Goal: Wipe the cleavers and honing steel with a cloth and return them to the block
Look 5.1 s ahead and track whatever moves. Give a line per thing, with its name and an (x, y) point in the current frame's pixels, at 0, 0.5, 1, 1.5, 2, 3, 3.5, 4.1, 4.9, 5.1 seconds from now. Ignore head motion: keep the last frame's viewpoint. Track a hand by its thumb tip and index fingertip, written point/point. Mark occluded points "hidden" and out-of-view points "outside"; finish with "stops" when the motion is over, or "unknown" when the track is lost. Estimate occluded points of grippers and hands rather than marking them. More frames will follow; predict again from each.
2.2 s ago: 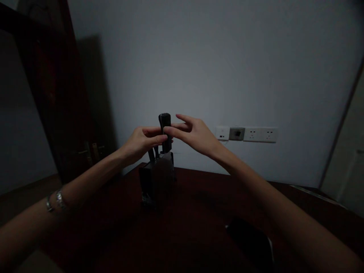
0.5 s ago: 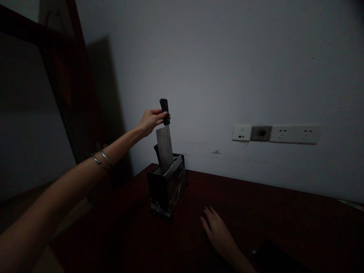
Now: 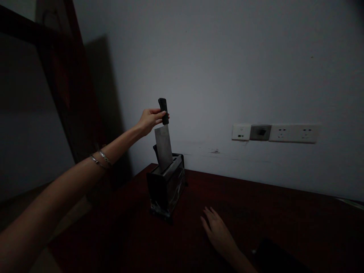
black-handled cleaver: (164, 137) (164, 138) (164, 138) (164, 139) (165, 143) (165, 149) (164, 150) (165, 155) (167, 156) (167, 156)
left hand: (166, 113)/(167, 113) (166, 114)/(168, 115) (166, 114)/(168, 115) (167, 115)/(168, 116) (168, 122)/(169, 121) (167, 135)/(166, 122) (165, 137)/(166, 133) (164, 141)/(166, 138) (165, 151)/(169, 147) (165, 153)/(169, 149)

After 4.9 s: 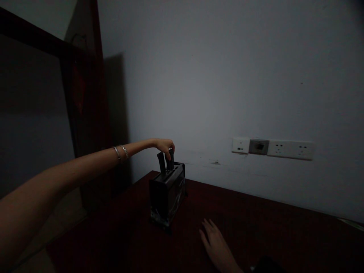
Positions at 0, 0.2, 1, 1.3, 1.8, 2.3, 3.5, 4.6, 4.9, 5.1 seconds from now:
black-handled honing steel: hidden hidden hidden hidden hidden hidden (170, 151) (169, 136) (172, 125) (180, 119)
left hand: (169, 160)/(173, 156) (169, 162)/(172, 158) (168, 165)/(176, 155) (167, 165)/(176, 153) (163, 153)/(173, 145) (163, 153)/(172, 151) (166, 152)/(172, 154) (168, 116)/(171, 119) (173, 98)/(176, 100) (179, 95)/(183, 96)

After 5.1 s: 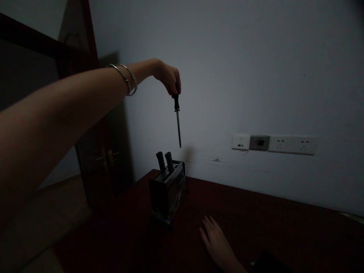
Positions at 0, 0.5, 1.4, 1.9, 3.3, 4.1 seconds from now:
black-handled honing steel: (177, 118) (218, 142) (276, 220) (292, 245) (288, 255) (286, 263)
black and white cloth: (270, 263) (270, 263) (270, 263) hidden (248, 218) (272, 233)
left hand: (176, 93)/(180, 94) (207, 121)/(214, 118) (249, 243)/(253, 228) outside (242, 204)/(248, 207) (271, 246)/(284, 236)
right hand: (201, 230)/(202, 221) (206, 214)/(203, 206) (276, 219)/(254, 217) (293, 249)/(282, 254) (300, 269)/outside (294, 267)/outside

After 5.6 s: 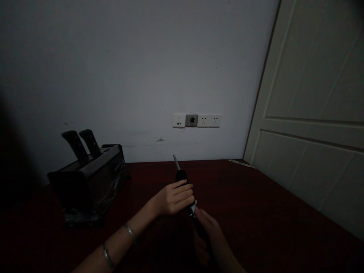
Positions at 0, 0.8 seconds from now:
black-handled honing steel: (192, 210) (180, 212)
black and white cloth: (184, 189) (159, 163)
left hand: (190, 203)/(194, 202) (152, 157)/(157, 152)
right hand: (197, 209)/(190, 220) (190, 251)/(187, 230)

